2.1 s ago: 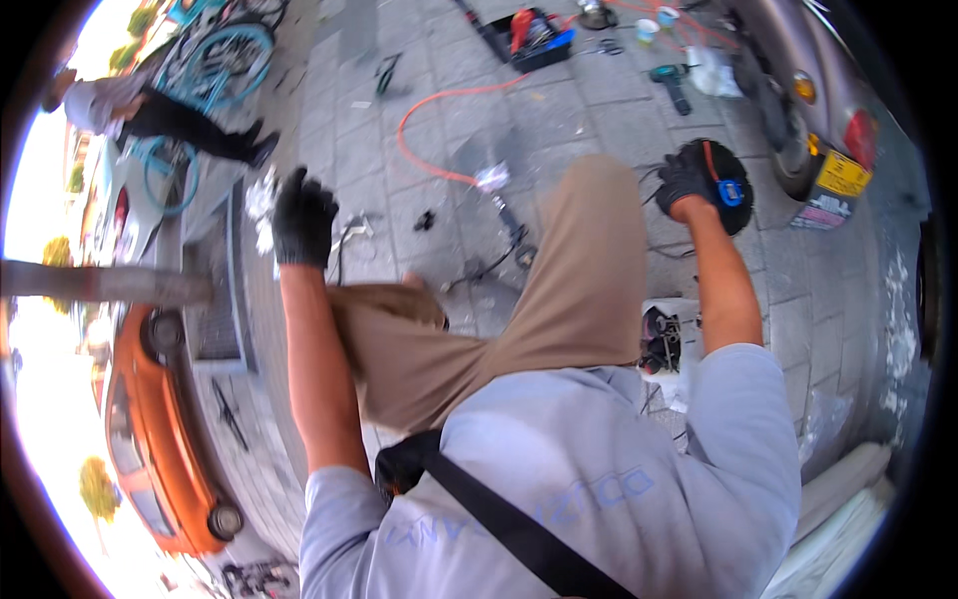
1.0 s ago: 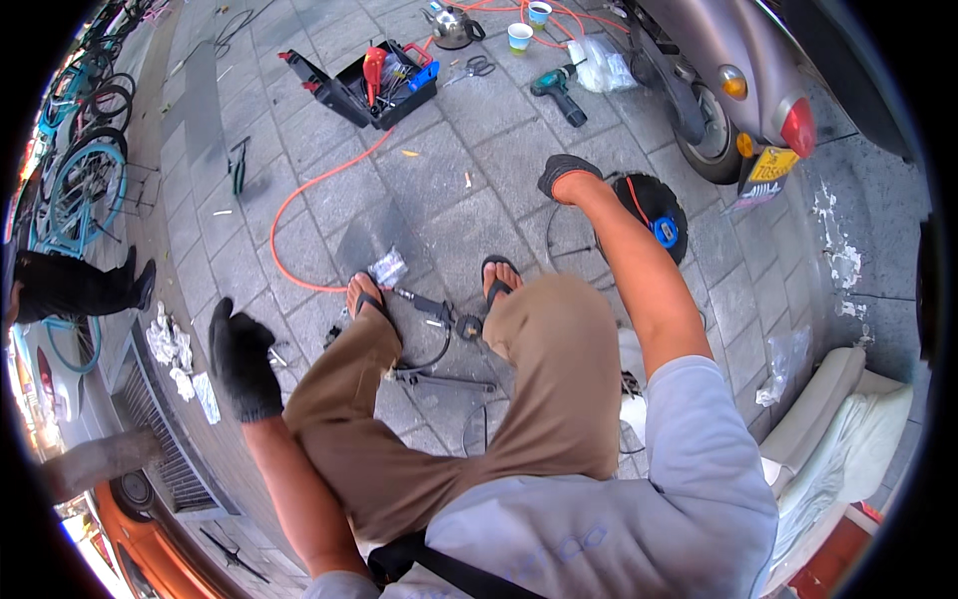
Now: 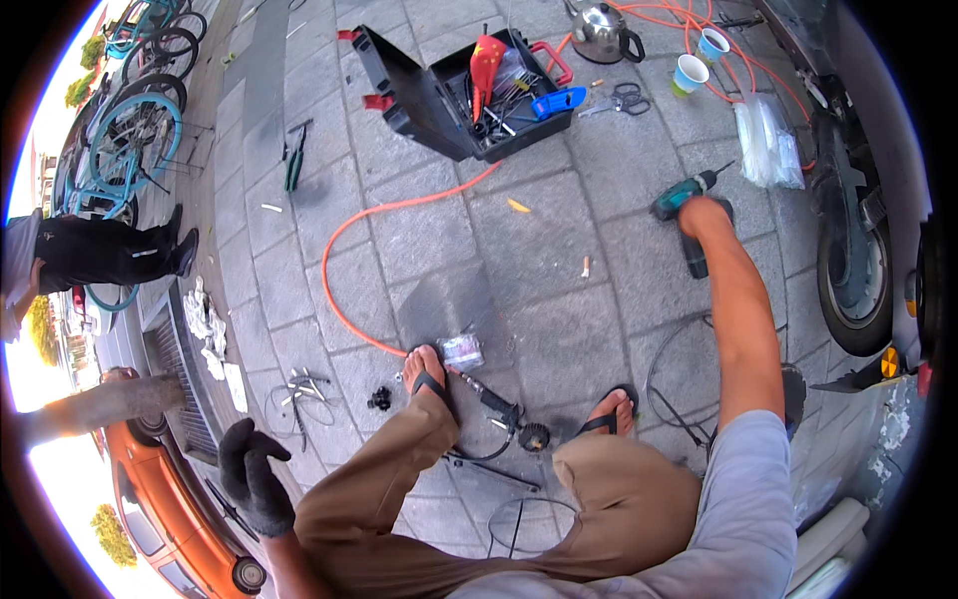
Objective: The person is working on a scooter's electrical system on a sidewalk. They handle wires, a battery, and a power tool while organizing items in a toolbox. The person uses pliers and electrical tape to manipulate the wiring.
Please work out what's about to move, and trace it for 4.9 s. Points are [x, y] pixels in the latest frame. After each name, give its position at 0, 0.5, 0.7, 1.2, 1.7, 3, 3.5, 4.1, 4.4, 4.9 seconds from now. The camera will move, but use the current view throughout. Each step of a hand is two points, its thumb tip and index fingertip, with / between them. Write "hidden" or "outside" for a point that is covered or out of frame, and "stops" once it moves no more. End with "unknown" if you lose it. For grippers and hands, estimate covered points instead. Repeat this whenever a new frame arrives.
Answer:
teal cordless drill: [684, 207] [663, 237] stops
black toolbox with red latches: [472, 99] [484, 112] [522, 150] [494, 332] [470, 333] [469, 341] stops
small red flag on a pole with clamp: [485, 66] [485, 66] [485, 66] [485, 66] [485, 66] [539, 311] [534, 313] [514, 315] [515, 320] [534, 327]
left hand: [253, 454]/[247, 420] [290, 477]/[276, 450] [286, 483]/[275, 455] [377, 505]/[364, 482] [384, 488]/[375, 452] [389, 491]/[380, 449] [379, 493]/[370, 454] [382, 502]/[375, 464] stops
right hand: [691, 224]/[691, 221] [517, 157]/[518, 137] [524, 226]/[526, 218] [446, 385]/[445, 376] [462, 348]/[465, 339] [614, 323]/[613, 313] [579, 294]/[584, 290] [531, 281]/[536, 278] [529, 265]/[531, 257] [646, 235]/[668, 228]

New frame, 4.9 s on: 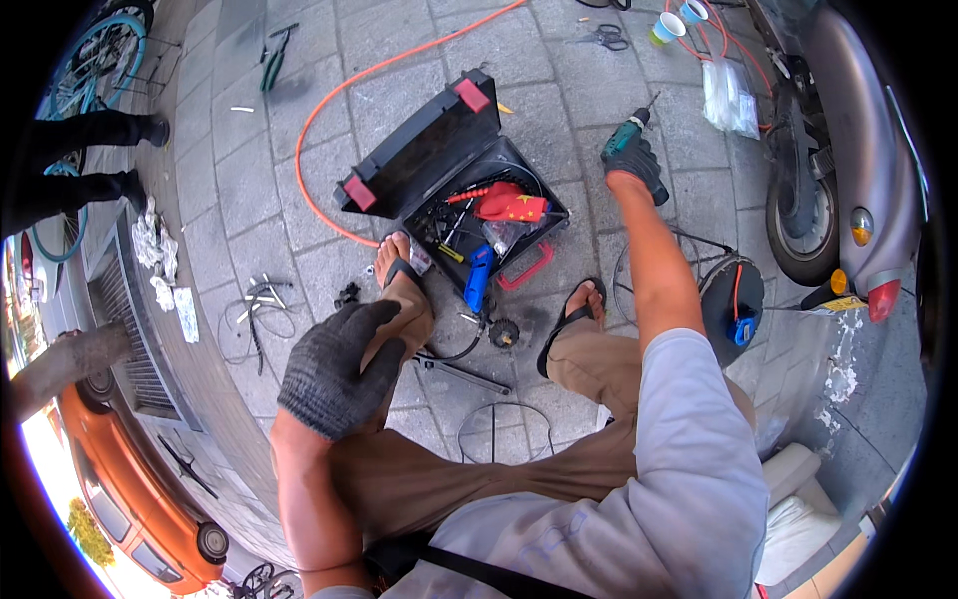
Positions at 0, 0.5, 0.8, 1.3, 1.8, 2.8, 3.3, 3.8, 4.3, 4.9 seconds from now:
teal cordless drill: [629, 145] [630, 180] [631, 164] [463, 523] [417, 551] [437, 506] [448, 531] [548, 525] [550, 253] [501, 216]
metal drill bit: [654, 99] hidden hidden hidden [326, 158] hidden hidden hidden [257, 157] [224, 200]
left hand: [396, 350]/[389, 312] [430, 348]/[428, 311] [494, 310]/[495, 258] [284, 296]/[323, 284] [280, 349]/[286, 338] [283, 274]/[316, 292] [290, 281]/[323, 298] [243, 295]/[267, 308] [229, 313]/[288, 314] [241, 311]/[300, 311]
right hand: [620, 143]/[638, 142] [606, 175]/[615, 172] [631, 183]/[632, 169] [458, 485]/[407, 470] [438, 482]/[397, 464] [462, 418]/[451, 385] [487, 408]/[458, 383] [575, 352]/[559, 287] [542, 233]/[550, 227] [536, 215]/[541, 199]

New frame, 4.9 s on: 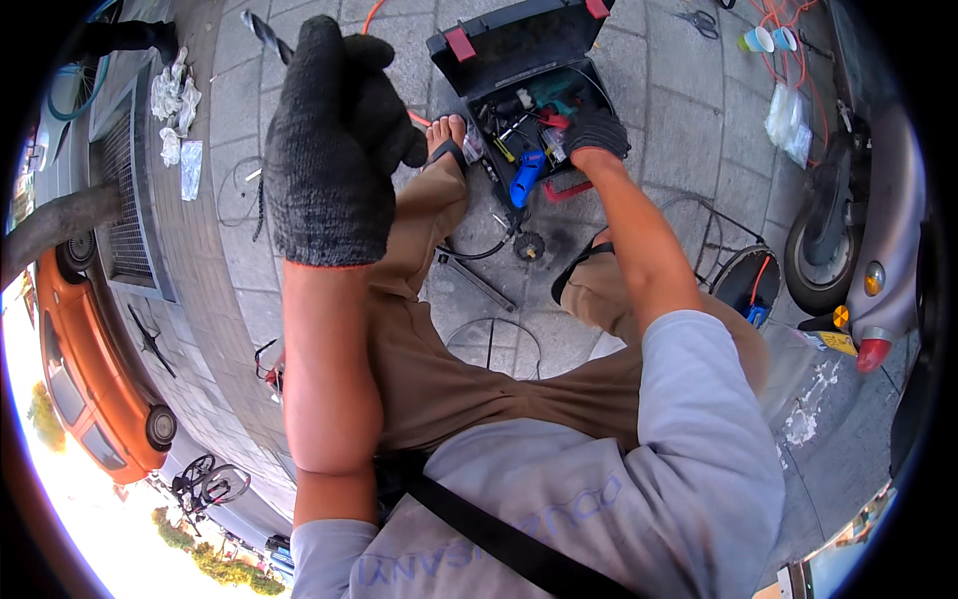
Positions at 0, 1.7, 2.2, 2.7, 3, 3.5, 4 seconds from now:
teal cordless drill: [558, 99] [614, 217] stops
small red flag on a pole with clamp: [554, 120] [610, 121] [704, 263] [793, 207] [810, 182] [752, 133] [810, 174]
metal drill bit: [268, 37] [376, 20] [556, 130] [526, 108] [545, 68] [510, 64] [527, 75]
left hand: [312, 37]/[382, 53] [424, 25]/[468, 45] [570, 189]/[562, 164] [549, 122]/[567, 175] [564, 105]/[588, 132] [571, 111]/[585, 103] [566, 128]/[585, 113]
right hand: [580, 125]/[587, 114] [628, 111]/[629, 115] [760, 161]/[752, 142] [753, 209]/[751, 122] [790, 122]/[780, 122] [821, 129]/[799, 76] [791, 125]/[768, 93]

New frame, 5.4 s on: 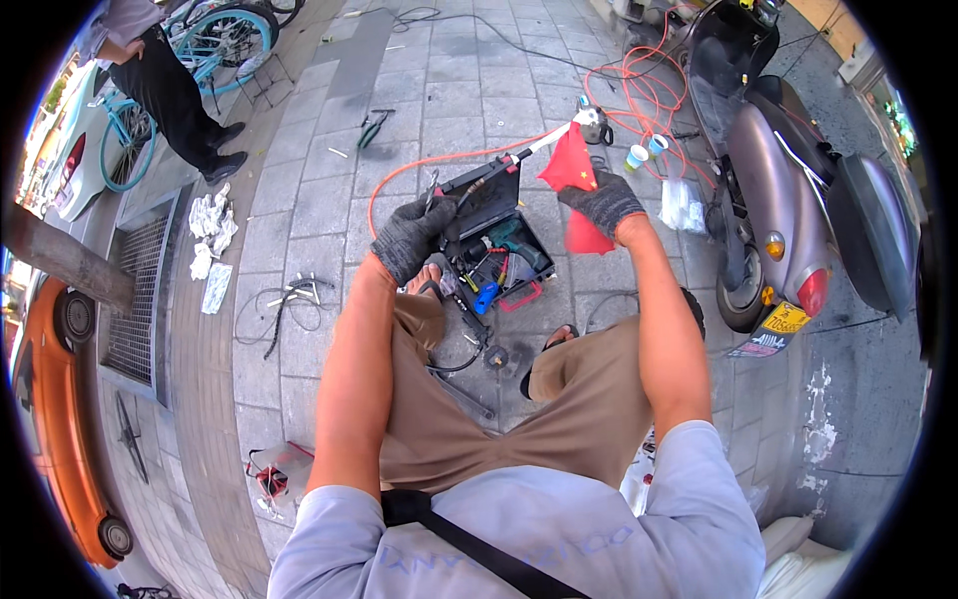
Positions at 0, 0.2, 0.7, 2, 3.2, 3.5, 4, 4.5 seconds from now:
small red flag on a pole with clamp: [566, 168] [567, 165] [550, 177] [545, 169] [552, 164] [552, 162] [543, 162] [541, 130]
metal drill bit: [433, 186] [451, 193] [459, 199] [460, 208] [464, 198] [476, 204] [459, 198] hidden
left hand: [452, 205]/[459, 217] [467, 211]/[473, 224] [472, 219]/[496, 222] [477, 236]/[488, 230] [483, 218]/[502, 216] [492, 225]/[502, 228] [485, 218]/[492, 215] [476, 207]/[481, 204]
right hand: [565, 198]/[571, 188] [557, 184]/[555, 179] [547, 140]/[541, 141] [537, 145]/[524, 142] [563, 118]/[549, 134] [566, 117]/[547, 130] [566, 117]/[537, 121] [556, 124]/[535, 123]

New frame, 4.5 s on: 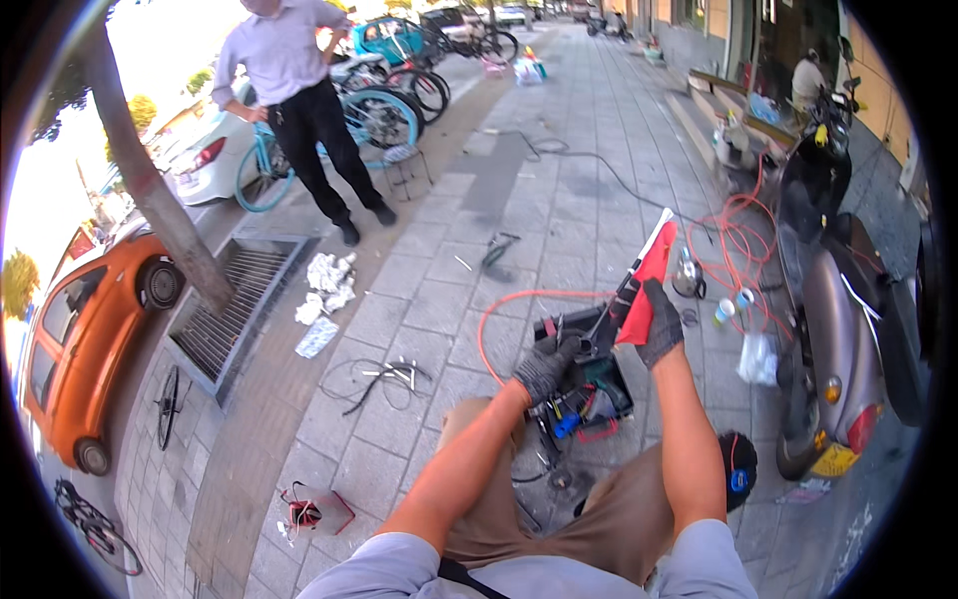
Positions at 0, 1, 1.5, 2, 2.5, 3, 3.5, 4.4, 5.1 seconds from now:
small red flag on a pole with clamp: [641, 285] [274, 290] [238, 312] stops
metal drill bit: hidden hidden hidden hidden hidden hidden hidden [246, 361] [266, 378]
left hand: [581, 342]/[584, 340] [266, 373]/[276, 372] [391, 429]/[397, 429] [348, 456]/[356, 462] [476, 397]/[471, 384] [420, 462]/[421, 461] [257, 439]/[268, 443] [193, 360]/[198, 364] [184, 367]/[187, 367]
right hand: [653, 281]/[637, 278] [626, 338]/[626, 343] [616, 340]/[618, 344] [618, 340]/[618, 343] [539, 412]/[543, 407] [507, 468]/[523, 461] [376, 327]/[397, 334] [260, 351]/[271, 356] [271, 371]/[278, 378]

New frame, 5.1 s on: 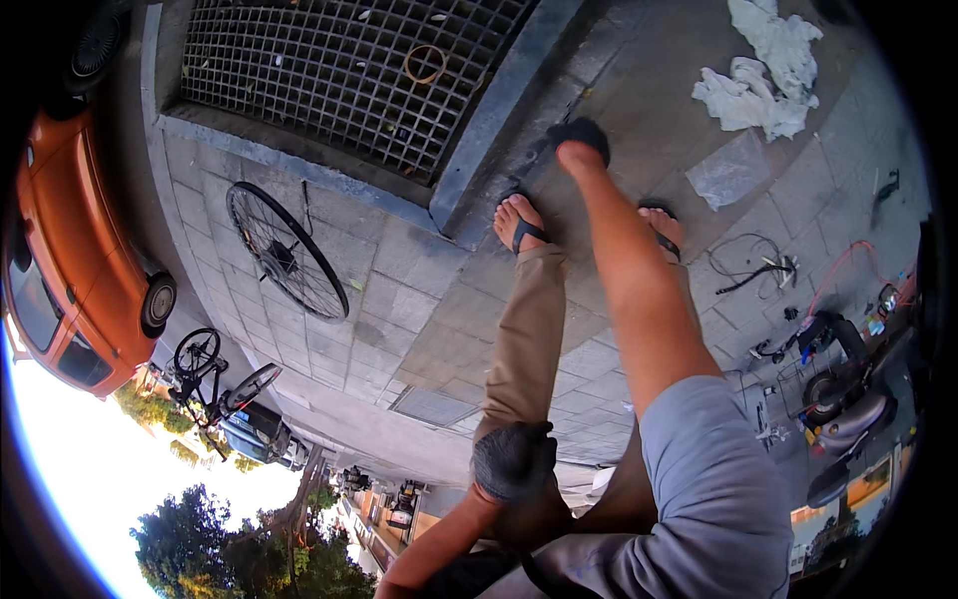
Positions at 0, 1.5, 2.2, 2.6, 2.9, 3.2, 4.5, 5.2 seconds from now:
metal drill bit: [539, 148] [731, 452] hidden hidden hidden hidden hidden hidden
left hand: [551, 439]/[547, 426] [794, 440]/[789, 420] [827, 421]/[820, 409] [824, 428]/[819, 417] [820, 406]/[819, 397] [809, 391]/[810, 382] [822, 401]/[827, 393] [822, 403]/[826, 397]
right hand: [549, 128]/[564, 139] [729, 459]/[721, 464] [805, 433]/[797, 432] [790, 418]/[783, 414] [801, 388]/[797, 384] [810, 384]/[811, 377] [814, 334]/[813, 328] [804, 336]/[806, 326]

